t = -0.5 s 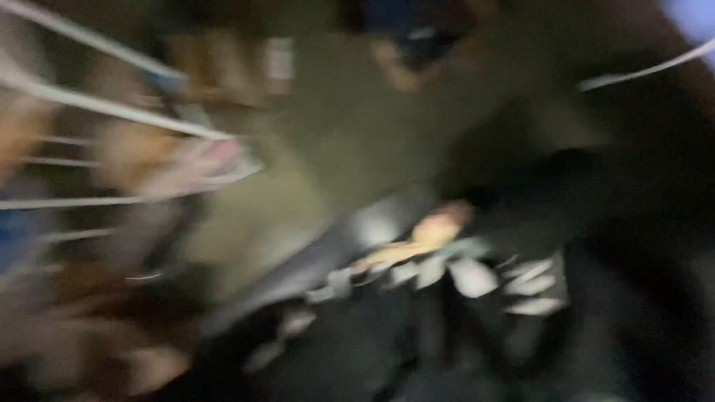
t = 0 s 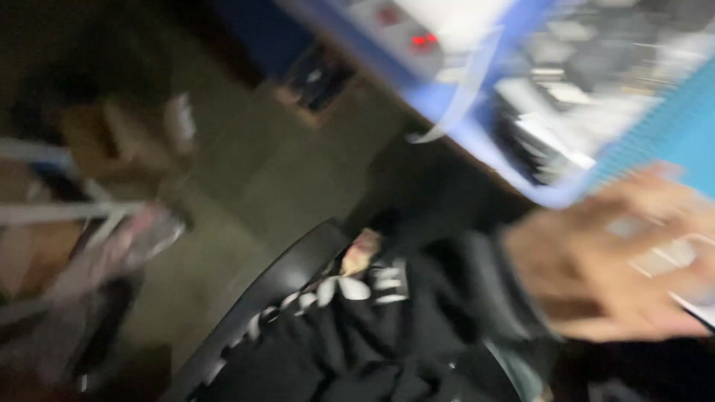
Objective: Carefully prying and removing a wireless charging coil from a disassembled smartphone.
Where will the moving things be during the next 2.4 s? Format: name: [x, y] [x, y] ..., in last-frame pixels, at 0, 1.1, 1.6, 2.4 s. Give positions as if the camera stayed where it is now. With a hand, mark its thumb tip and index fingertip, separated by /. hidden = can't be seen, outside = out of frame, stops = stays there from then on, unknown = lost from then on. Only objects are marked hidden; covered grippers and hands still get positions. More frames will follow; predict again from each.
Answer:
open smartphone chassis: hidden [669, 282] [665, 277] [687, 290]
left hand: [586, 262]/[598, 158] [581, 288]/[695, 200] [587, 293]/outside [592, 289]/outside
right hand: [691, 284]/outside [684, 340]/outside [665, 324]/[700, 332] outside

